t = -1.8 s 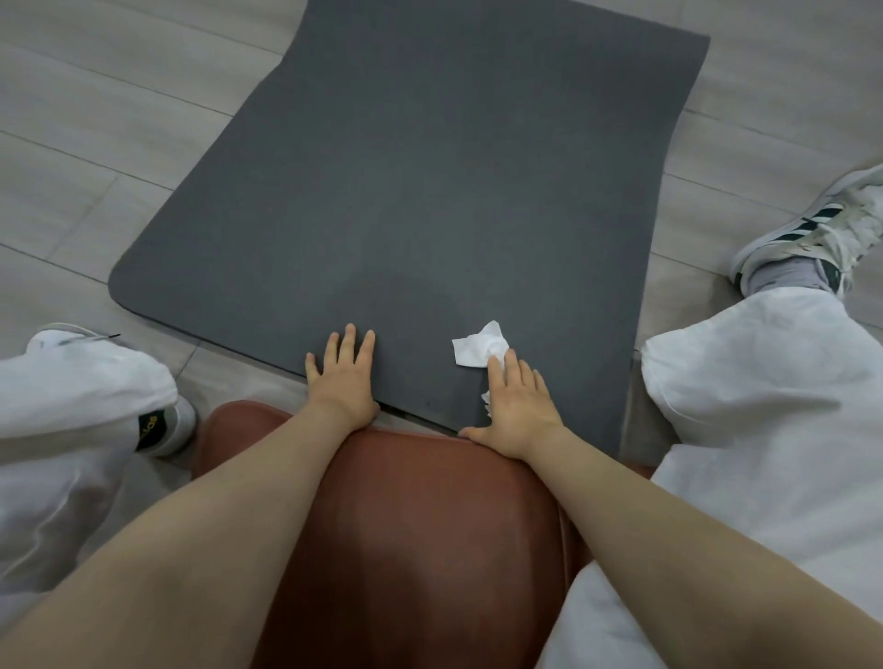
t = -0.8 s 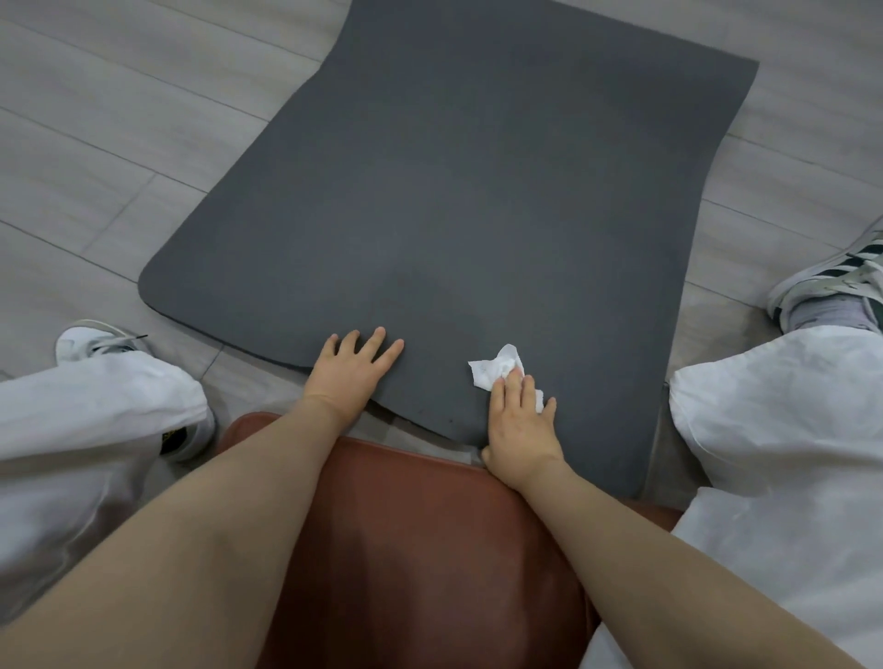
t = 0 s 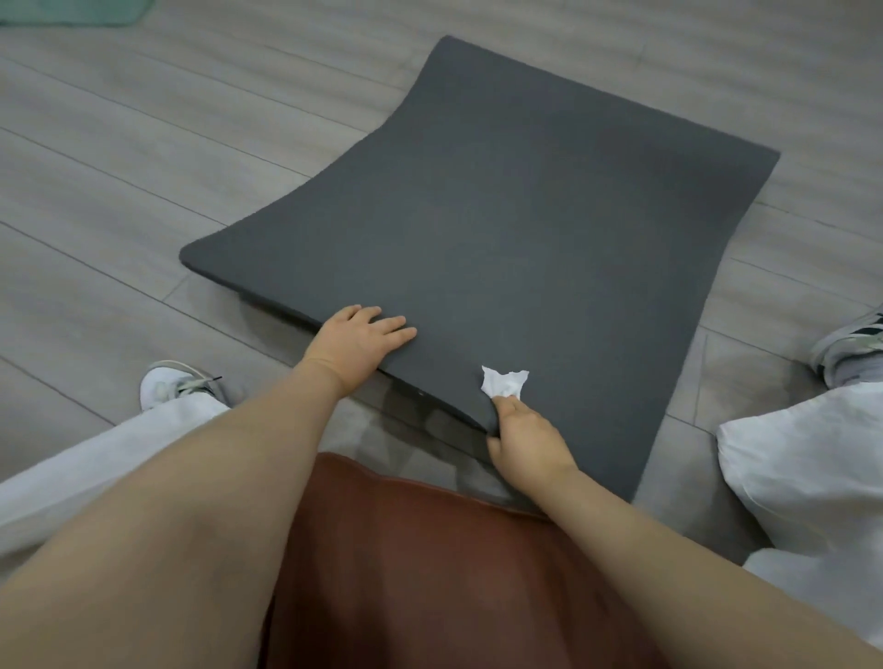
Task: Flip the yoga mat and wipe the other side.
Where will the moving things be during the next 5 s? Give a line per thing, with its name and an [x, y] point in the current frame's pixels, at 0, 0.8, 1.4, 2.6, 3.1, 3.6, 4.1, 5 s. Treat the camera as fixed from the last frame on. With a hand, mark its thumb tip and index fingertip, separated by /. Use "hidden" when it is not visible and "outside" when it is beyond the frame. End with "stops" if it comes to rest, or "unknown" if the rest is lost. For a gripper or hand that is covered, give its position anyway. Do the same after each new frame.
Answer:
gray yoga mat: [508, 237] [451, 230] [450, 224] [497, 239] [512, 238] [464, 271] [459, 276] [490, 302]
white wipe: [504, 383] [468, 350] [516, 339] [561, 357] [491, 335] [400, 389] [554, 406] [553, 428]
left hand: [378, 338]/[417, 317] [313, 385]/[340, 353] [525, 438]/[491, 374] [491, 424]/[531, 391] [391, 364]/[441, 347] [362, 451]/[388, 396] [427, 448]/[470, 417] [409, 453]/[446, 435]
right hand: [494, 432]/[494, 411] [492, 408]/[479, 368] [567, 405]/[537, 359] [585, 398]/[559, 368] [498, 375]/[487, 350] [396, 476]/[408, 424] [584, 487]/[580, 424] [558, 490]/[556, 448]

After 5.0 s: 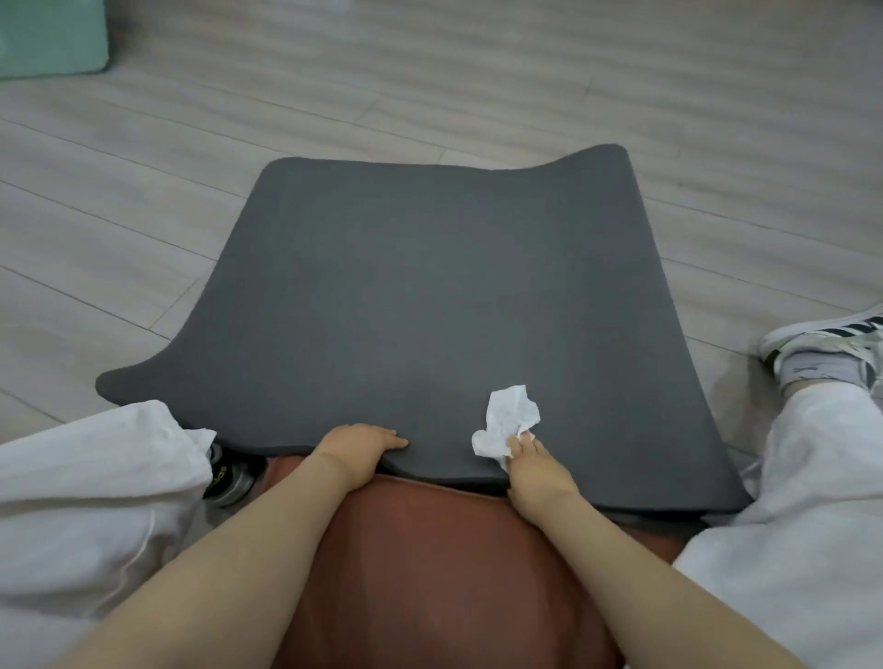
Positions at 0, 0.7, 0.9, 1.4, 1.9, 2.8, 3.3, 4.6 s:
white wipe: [506, 422] [516, 330] [487, 288] [391, 331] [587, 295] [397, 353] [472, 327] [447, 364]
left hand: [372, 451]/[408, 434] [384, 399]/[370, 361] [400, 384]/[383, 352] [399, 390]/[380, 367] [400, 386]/[379, 359] [424, 423]/[382, 357] [426, 425]/[380, 354] [417, 423]/[385, 352]
right hand: [512, 478]/[510, 440] [534, 338]/[524, 307] [494, 299]/[489, 282] [408, 358]/[389, 355] [576, 305]/[582, 302] [414, 382]/[398, 366] [467, 364]/[461, 351] [461, 410]/[445, 392]

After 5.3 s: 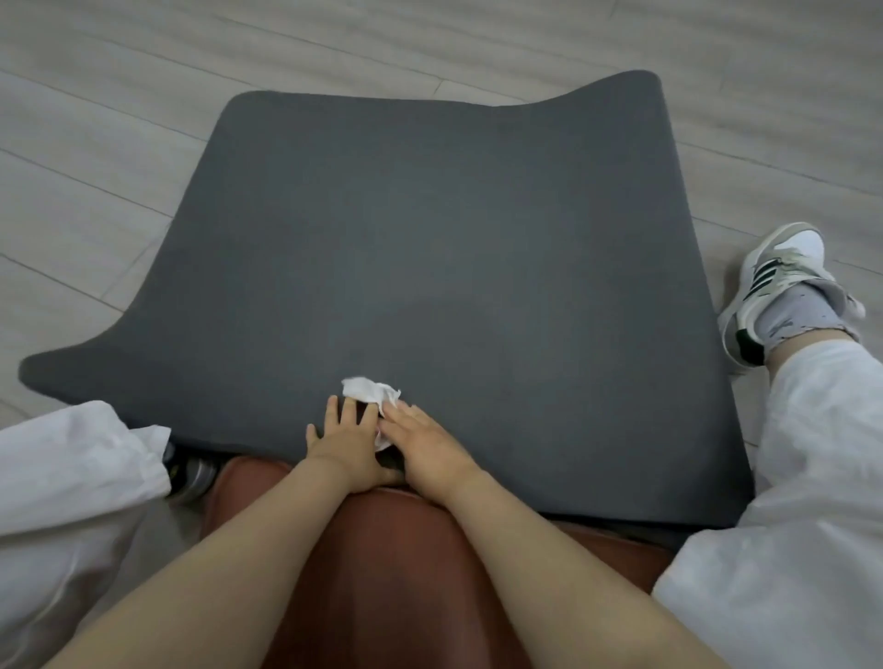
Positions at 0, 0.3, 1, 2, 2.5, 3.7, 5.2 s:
white wipe: [373, 397] [680, 350] [615, 370] [427, 411] [714, 420] [638, 446] [513, 268]
left hand: [407, 474]/[376, 392] [409, 478]/[373, 385] [407, 473]/[373, 386] [389, 451]/[379, 411] [378, 454]/[382, 406] [372, 450]/[380, 407] [402, 412]/[377, 370]
right hand: [410, 443]/[384, 406] [679, 392]/[681, 364] [626, 423]/[614, 395] [433, 454]/[425, 443] [668, 447]/[695, 442] [647, 470]/[659, 460] [527, 294]/[531, 278]

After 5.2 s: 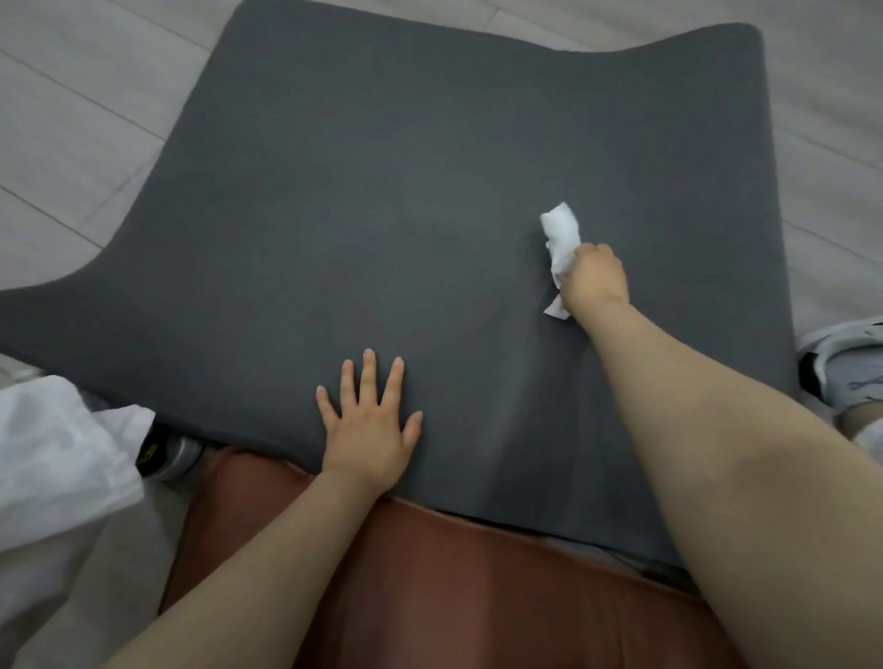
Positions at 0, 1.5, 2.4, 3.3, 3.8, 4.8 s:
white wipe: [561, 251] [560, 373] [588, 380] [662, 320] [741, 229] [807, 338]
left hand: [419, 406]/[395, 354] [418, 413]/[389, 365] [417, 415]/[387, 370] [421, 412]/[387, 366] stops
right hand: [575, 284]/[580, 266] [597, 401]/[588, 398] [622, 384]/[618, 377] [693, 345]/[679, 337] [769, 266]/[762, 253] [799, 379]/[793, 373]

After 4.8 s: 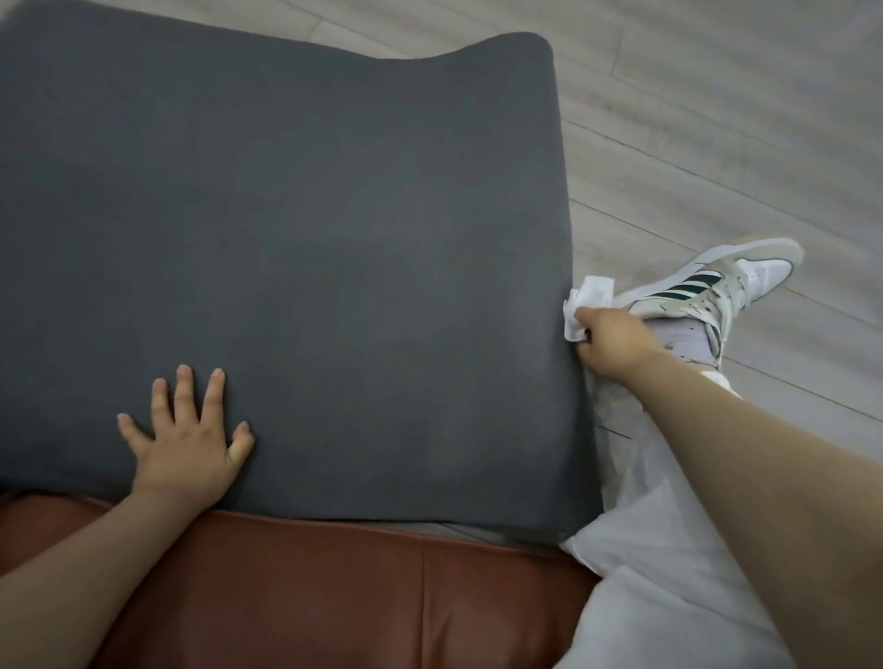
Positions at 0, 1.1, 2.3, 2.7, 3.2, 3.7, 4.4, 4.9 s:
gray yoga mat: [248, 241] [248, 241] [221, 254] [207, 239] [183, 232] [165, 235] [183, 241] [365, 243]
white wipe: [586, 303] [569, 342] [463, 283] [216, 278] [204, 308] [353, 329] [345, 290] [519, 222]
left hand: [244, 419]/[212, 377] [350, 475]/[344, 408] [355, 392]/[335, 347] [218, 413]/[222, 323] [114, 424]/[93, 333] [32, 426]/[9, 348] [67, 408]/[53, 338] [211, 348]/[201, 276]
right hand: [585, 340]/[582, 336] [566, 382]/[568, 374] [464, 339]/[460, 364] [235, 335]/[258, 350] [255, 345]/[241, 343] [325, 367]/[341, 370] [323, 333]/[335, 327] [513, 264]/[551, 279]

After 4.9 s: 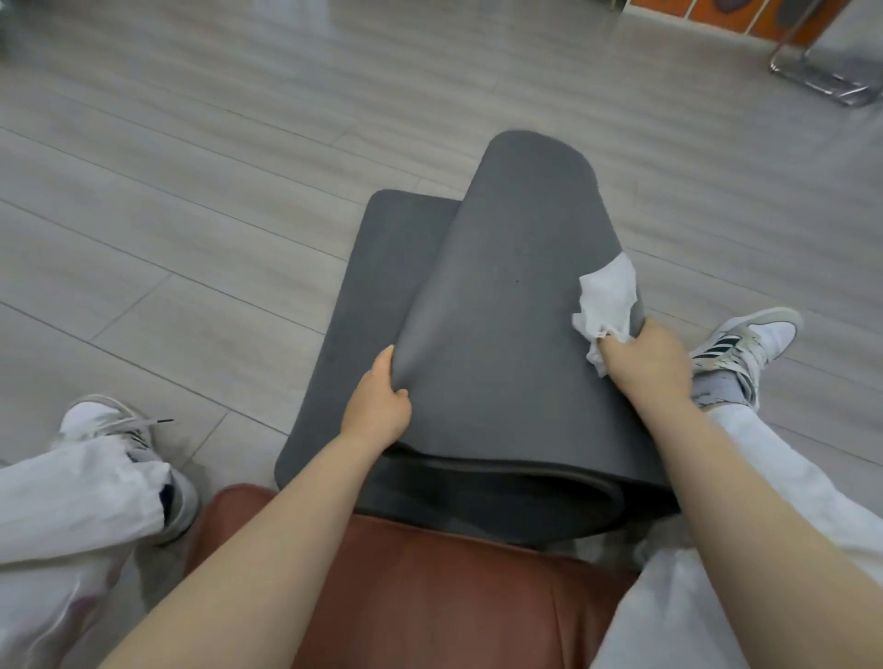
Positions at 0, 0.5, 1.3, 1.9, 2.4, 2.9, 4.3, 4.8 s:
gray yoga mat: [476, 324] [398, 309] [402, 318] [403, 317] [409, 314] [410, 320] [370, 318] [371, 315]
white wipe: [606, 306] [400, 342] [480, 377] [494, 392] [500, 342] [495, 373] [500, 358] [508, 368]
left hand: [399, 387]/[392, 341] [215, 438]/[207, 390] [391, 450]/[361, 410] [442, 473]/[431, 426] [456, 455]/[443, 408] [385, 448]/[372, 415] [388, 399]/[380, 352] [444, 457]/[425, 402]
right hand: [606, 331]/[629, 343] [424, 383]/[425, 365] [499, 385]/[496, 386] [502, 405]/[544, 395] [526, 349]/[546, 328] [523, 377]/[537, 328] [512, 372]/[521, 375] [509, 386]/[515, 394]

